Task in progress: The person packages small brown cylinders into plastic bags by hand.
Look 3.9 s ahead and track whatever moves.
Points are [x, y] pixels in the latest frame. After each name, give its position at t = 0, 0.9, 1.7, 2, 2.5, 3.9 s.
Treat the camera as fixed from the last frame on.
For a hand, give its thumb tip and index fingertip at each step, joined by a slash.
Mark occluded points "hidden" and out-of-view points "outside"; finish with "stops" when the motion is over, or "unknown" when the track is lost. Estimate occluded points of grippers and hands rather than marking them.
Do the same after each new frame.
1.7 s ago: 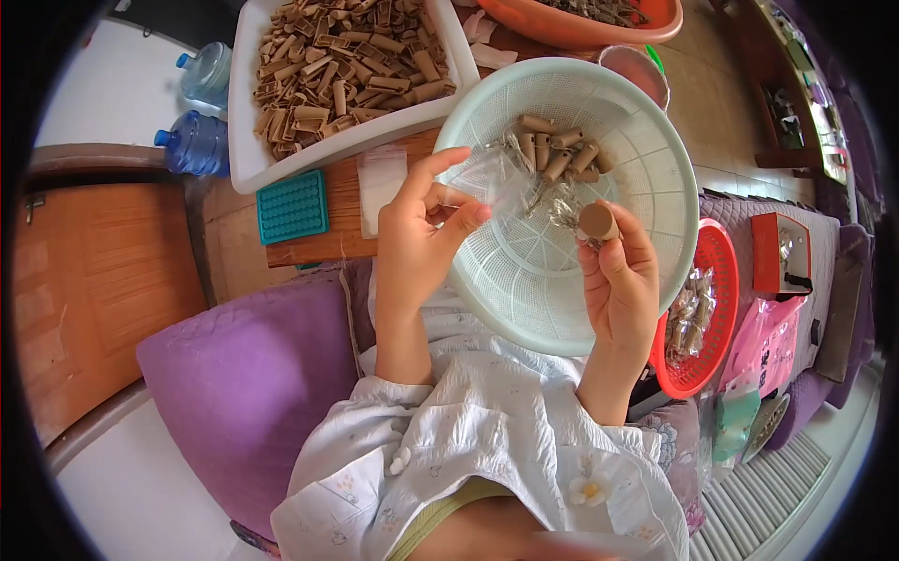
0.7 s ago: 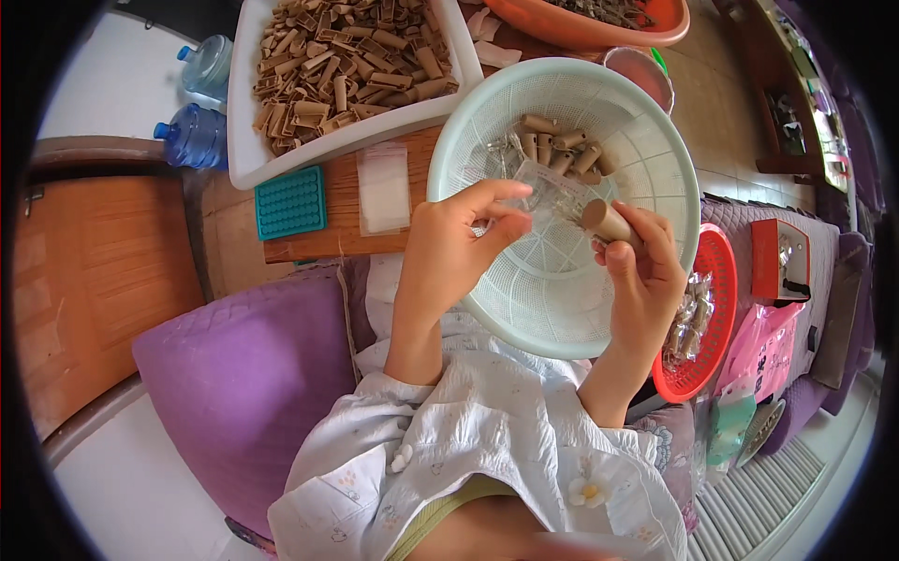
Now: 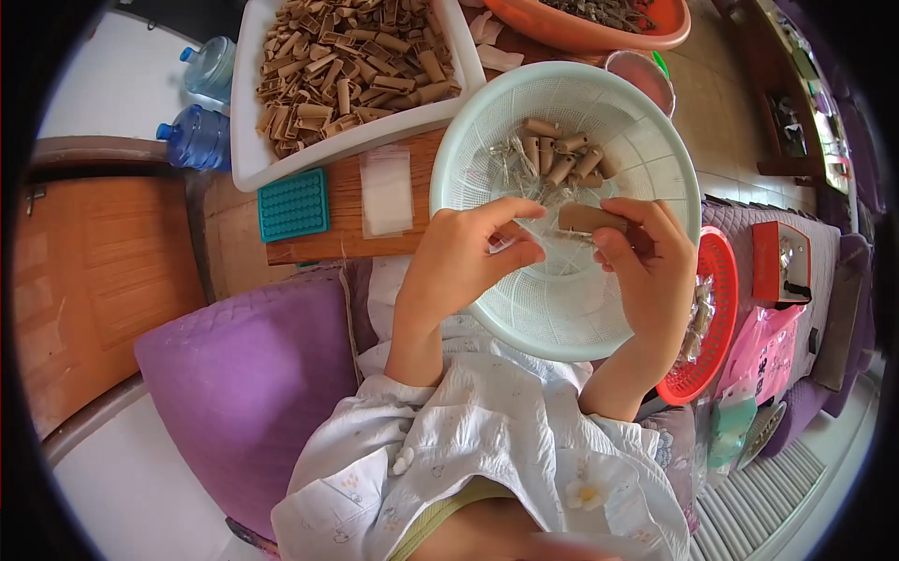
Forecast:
brown cylinder with metal clips: [590, 220] [560, 235] [557, 226] [550, 228] [546, 231] [516, 243]
small clear plastic bag: [541, 224] [548, 238] [557, 240] [549, 244] [563, 233] [527, 244]
left hand: [535, 255]/[535, 214] [563, 268]/[562, 219] [561, 257]/[560, 211] [560, 247]/[558, 204] [556, 257]/[556, 211] [547, 220]/[543, 200]
right hand: [599, 232]/[611, 209] [575, 232]/[582, 215] [574, 245]/[574, 211] [567, 239]/[569, 213] [592, 230]/[598, 221] [543, 237]/[555, 223]

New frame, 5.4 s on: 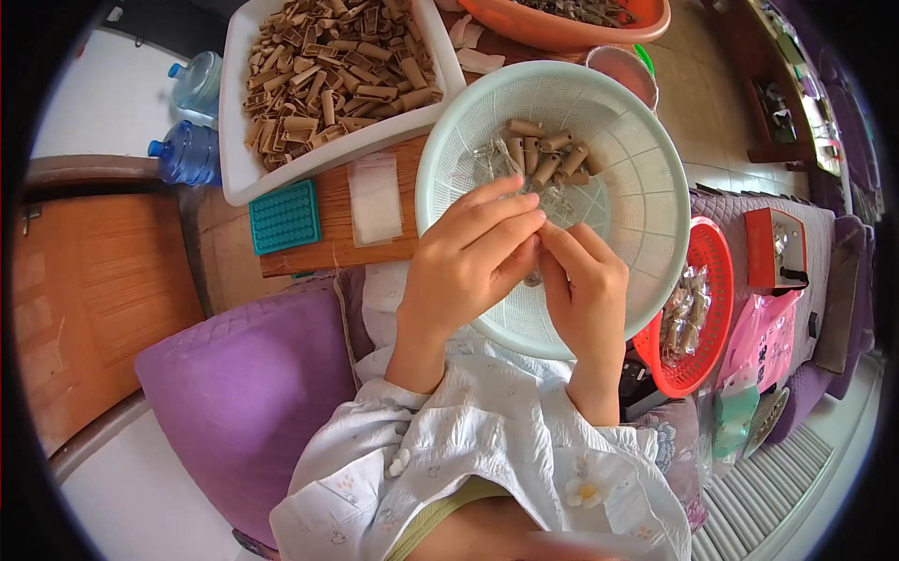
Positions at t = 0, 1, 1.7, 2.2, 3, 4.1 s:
brown cylinder with metal clips: [531, 275] [505, 299] [550, 303] [591, 332] [560, 300] hidden
small clear plastic bag: [534, 271] [514, 298] [563, 300] [598, 322] [568, 305] hidden
left hand: [520, 228]/[538, 214] [370, 193]/[370, 176] [544, 255]/[544, 252] [583, 301]/[579, 275] [576, 325]/[546, 288] [295, 213]/[366, 209]
right hand: [539, 249]/[538, 228] [537, 284]/[527, 276] [602, 274]/[580, 258] [640, 267]/[627, 282] [625, 322]/[589, 316] [751, 291]/[748, 276]

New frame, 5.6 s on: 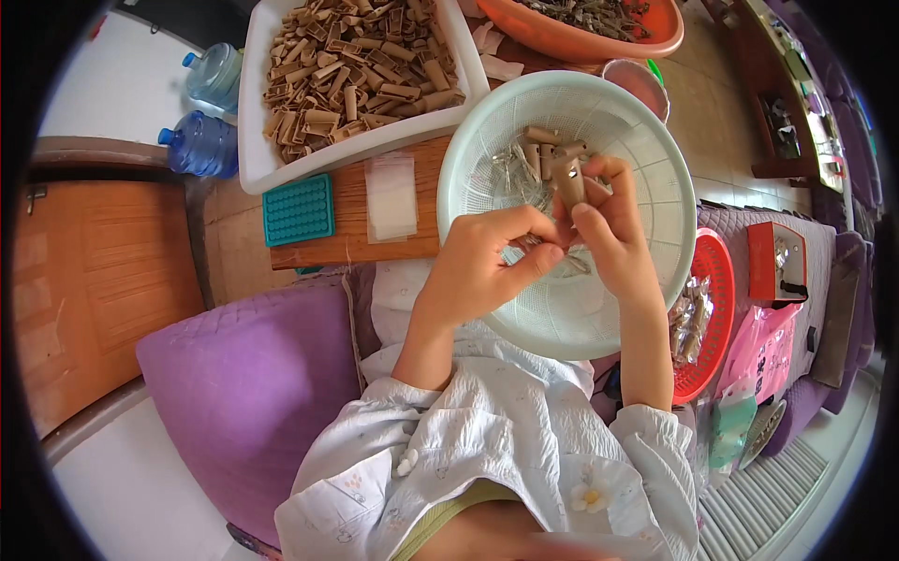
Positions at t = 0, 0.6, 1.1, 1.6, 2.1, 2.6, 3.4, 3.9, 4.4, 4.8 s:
brown cylinder with metal clips: [569, 182] [550, 240] [558, 272] [581, 218] [579, 237] [597, 228] [579, 224] [590, 224] [580, 221] [571, 224]
small clear plastic bag: hidden hidden hidden [391, 194] [388, 191] [409, 184] [512, 228] [520, 229] [519, 211] [523, 221]
left hand: [565, 260]/[554, 235] [554, 262]/[541, 214] [580, 287]/[526, 268] [411, 177]/[400, 181] [379, 186]/[362, 184] [401, 180]/[390, 173] [514, 256]/[502, 215] [511, 263]/[508, 221] [516, 255]/[502, 210] [517, 250]/[503, 207]
right hand: [582, 204]/[580, 176] [573, 249]/[556, 225] [582, 272]/[553, 245] [596, 233]/[589, 208] [597, 249]/[591, 224] [612, 245]/[612, 217] [588, 248]/[604, 223] [598, 246]/[622, 220] [593, 246]/[608, 219] [592, 245]/[599, 217]

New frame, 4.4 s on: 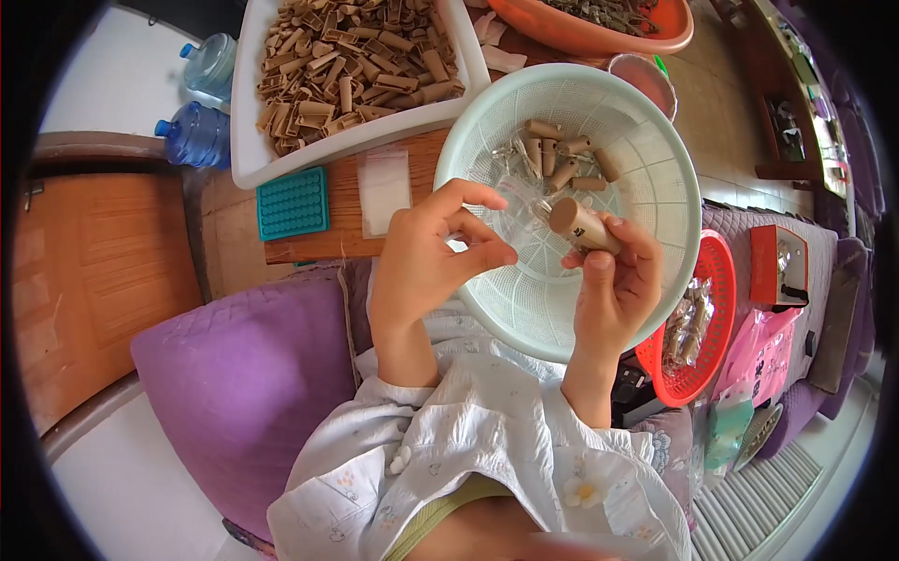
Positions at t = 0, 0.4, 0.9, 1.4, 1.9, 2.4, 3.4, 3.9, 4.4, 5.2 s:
brown cylinder with metal clips: [582, 226] [571, 228] [591, 225] [606, 222] [603, 216] [578, 208] [581, 227] [562, 229] [551, 255] [515, 263]
small clear plastic bag: [517, 210] [521, 221] [532, 228] [540, 234] [540, 224] [530, 215] [523, 195] [521, 225] [540, 254] [521, 265]
left hand: [513, 256]/[500, 209] [514, 252]/[500, 206] [519, 261]/[506, 215] [525, 276]/[510, 224] [531, 265]/[511, 217] [533, 253]/[511, 205] [524, 228]/[498, 189] [540, 249]/[532, 196] [545, 282]/[545, 225] [552, 290]/[551, 245]
right hand: [594, 250]/[611, 221] [593, 249]/[601, 219] [610, 247]/[613, 219] [620, 248]/[631, 220] [617, 247]/[627, 217] [590, 231]/[598, 211] [584, 256]/[608, 237] [583, 248]/[585, 228] [566, 265]/[580, 241] [518, 300]/[540, 254]

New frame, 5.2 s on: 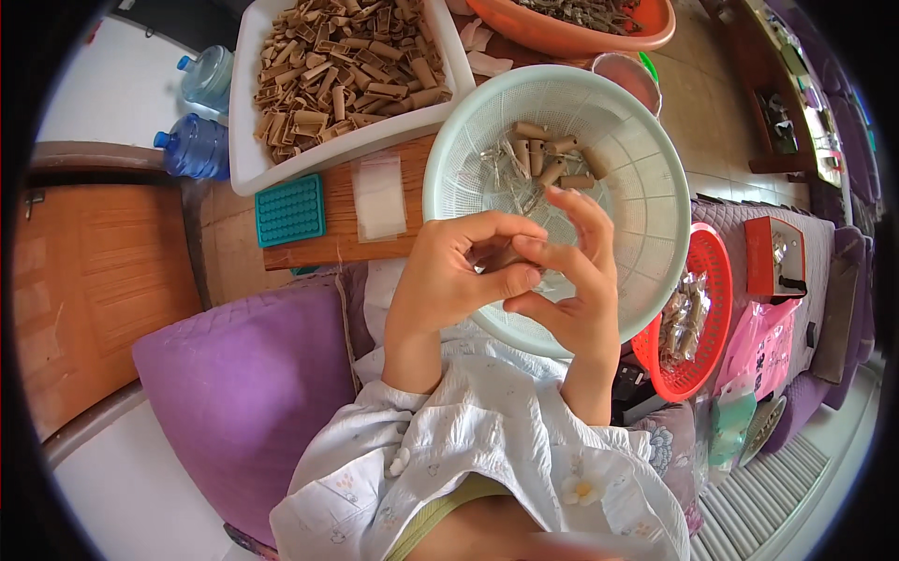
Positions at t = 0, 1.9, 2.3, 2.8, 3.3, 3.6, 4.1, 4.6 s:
brown cylinder with metal clips: [503, 257] [528, 252] [523, 267] [502, 276] [535, 277] [543, 289] [566, 304] [574, 314]
small clear plastic bag: [508, 258] [537, 249] [527, 265] [511, 265] [548, 274] [561, 285] [581, 301] [590, 314]
left hand: [540, 281]/[538, 239] [543, 234]/[541, 206] [516, 222]/[529, 215] [360, 172]/[359, 164] [529, 215]/[536, 234] [543, 236]/[537, 245] [535, 285]/[535, 242] [573, 273]/[550, 268]
right hand: [507, 292]/[526, 246] [563, 223]/[554, 219] [536, 244]/[532, 231] [536, 259]/[528, 247] [584, 258]/[566, 246] [592, 253]/[576, 239] [651, 262]/[619, 281] [661, 292]/[624, 303]

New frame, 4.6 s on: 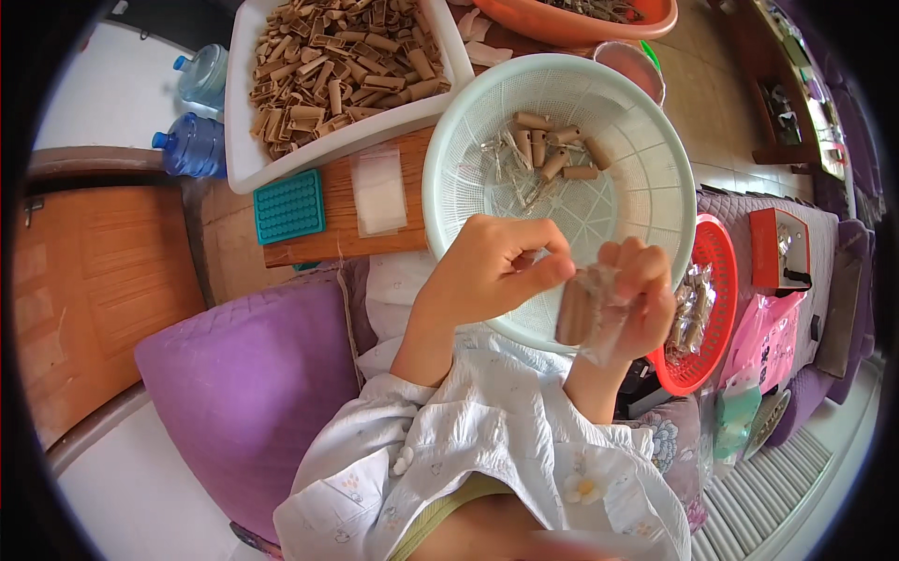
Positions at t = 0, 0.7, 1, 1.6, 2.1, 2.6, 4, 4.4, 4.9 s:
brown cylinder with metal clips: [580, 171] [580, 171] [575, 172] [615, 161] [736, 191] [656, 211] [601, 209] [599, 204] [571, 213]
small clear plastic bag: [379, 191] [379, 191] [378, 190] [368, 195] [380, 172] [590, 298] [535, 215] [543, 200] [530, 226]
left hand: [575, 267]/[552, 262] [359, 182]/[346, 186] [371, 194]/[343, 187] [363, 185]/[355, 177] [373, 195]/[362, 163] [572, 317]/[584, 255] [504, 220]/[496, 205] [516, 228]/[495, 202] [525, 249]/[510, 210]
right hand: [666, 286]/[628, 297] [737, 272]/[740, 256] [591, 196]/[591, 173] [614, 180]/[614, 160] [708, 218]/[749, 205] [671, 227]/[683, 216] [628, 245]/[627, 197] [608, 239]/[648, 208] [586, 233]/[607, 201]

